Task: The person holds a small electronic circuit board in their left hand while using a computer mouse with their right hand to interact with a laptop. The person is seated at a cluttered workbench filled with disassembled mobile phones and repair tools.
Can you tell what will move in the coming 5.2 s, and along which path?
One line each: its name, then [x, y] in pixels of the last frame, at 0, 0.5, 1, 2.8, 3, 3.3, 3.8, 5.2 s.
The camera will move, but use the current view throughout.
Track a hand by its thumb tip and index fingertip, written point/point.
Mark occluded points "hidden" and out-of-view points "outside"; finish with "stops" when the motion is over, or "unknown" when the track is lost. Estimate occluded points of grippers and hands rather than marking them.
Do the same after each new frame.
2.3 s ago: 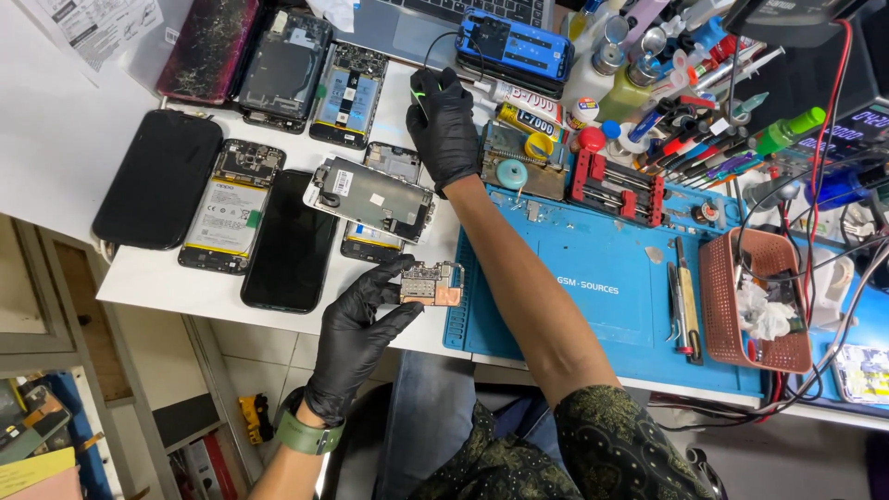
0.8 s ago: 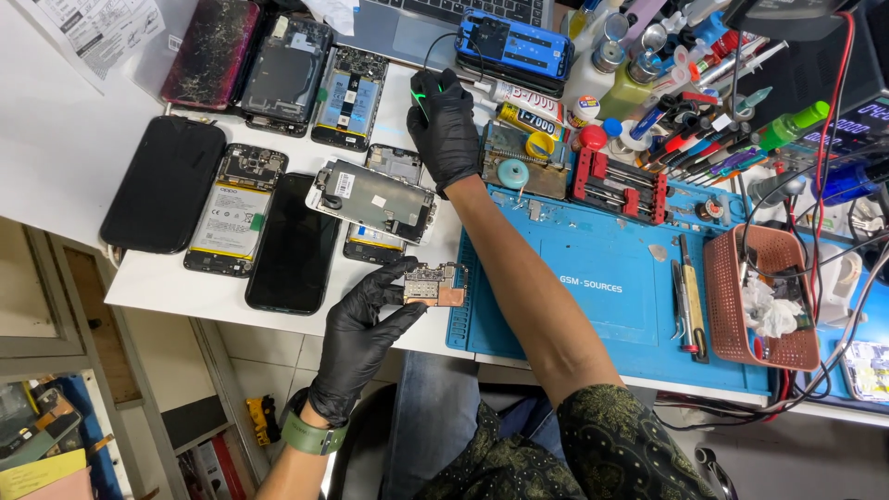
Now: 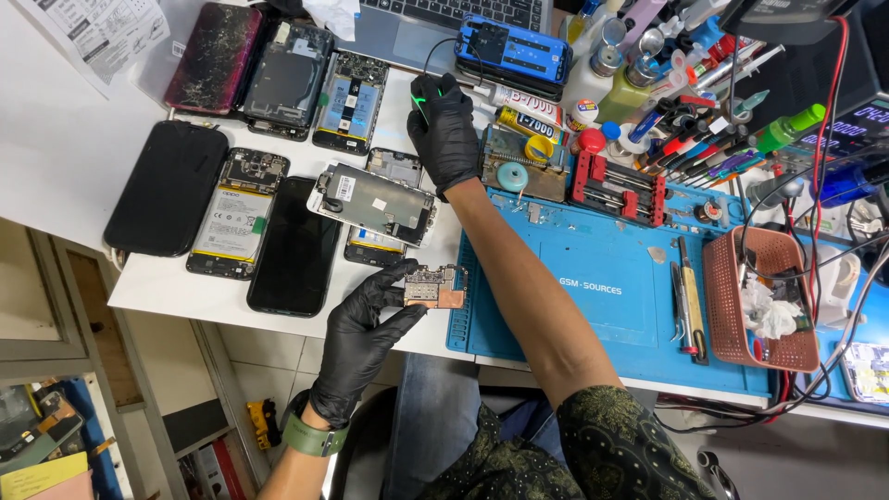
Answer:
small copper-shielded circuit board: [435, 287] [434, 288] [433, 287] outside outside [405, 402] [457, 312] outside
black wired computer mouse: [426, 94] [425, 94] [425, 93] hidden hidden [469, 87] [453, 108] [437, 103]
left hand: [423, 310]/[411, 265] [421, 311]/[409, 266] [421, 310]/[410, 265] outside outside [402, 436]/[373, 382] [447, 335]/[434, 289] outside

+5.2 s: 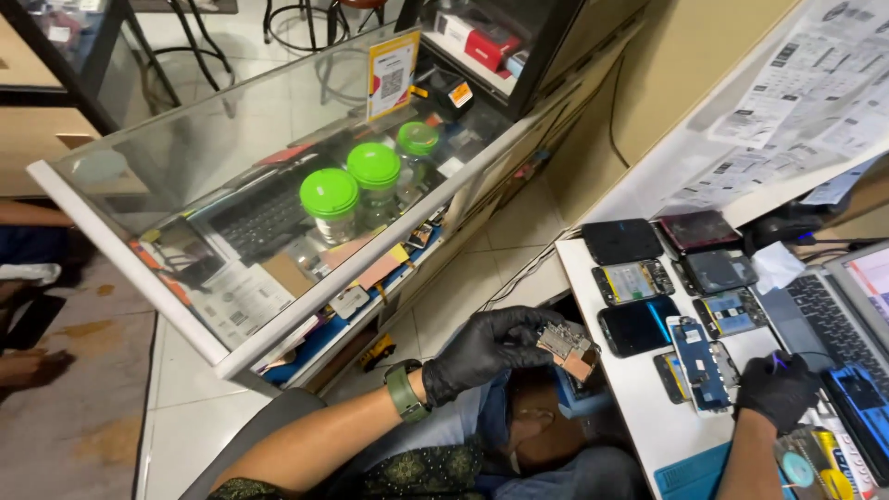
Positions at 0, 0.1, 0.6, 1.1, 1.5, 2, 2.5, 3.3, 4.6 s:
small copper-shielded circuit board: [568, 350] [561, 347] [546, 365] [613, 385] [655, 432] [660, 433] [653, 430] [657, 434] [656, 478]
black wired computer mouse: [782, 365] [788, 369] [780, 382] [793, 378] [798, 379] [797, 378] [794, 377] [798, 382] [790, 392]
left hand: [549, 362]/[562, 321] [539, 359]/[549, 316] [557, 381]/[574, 343] [616, 415]/[626, 379] [682, 440]/[693, 412] [689, 439]/[699, 413] [674, 436]/[687, 412] [682, 443]/[695, 413] outside/[721, 487]
right hand: [766, 359]/[776, 353] [775, 360]/[777, 356] [783, 383]/[778, 377] [778, 369]/[793, 361] [780, 373]/[794, 361] [778, 372]/[795, 360] [778, 371]/[800, 359] [780, 376]/[798, 365] [876, 499]/[868, 491]

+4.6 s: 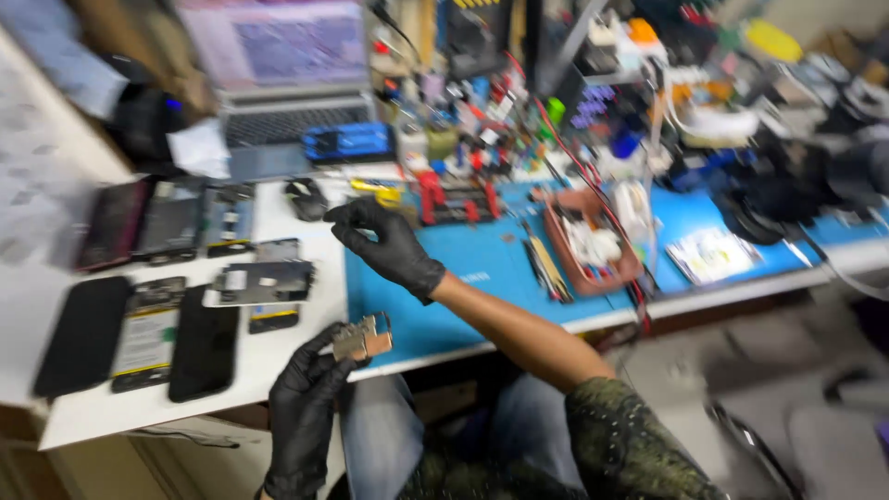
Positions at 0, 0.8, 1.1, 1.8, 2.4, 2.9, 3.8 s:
small copper-shielded circuit board: [363, 337] [428, 293] [431, 288] [438, 281] [426, 285] stops
white phone chassis with yellow strips: [713, 256] [713, 256] [713, 256] [713, 256] [721, 243] [731, 258] [513, 344]
left hand: [353, 363]/[339, 329] [433, 309]/[413, 282] [435, 308]/[415, 287] [506, 294]/[501, 268] [700, 285]/[699, 221] [709, 263]/[695, 252] [513, 372]/[552, 349]

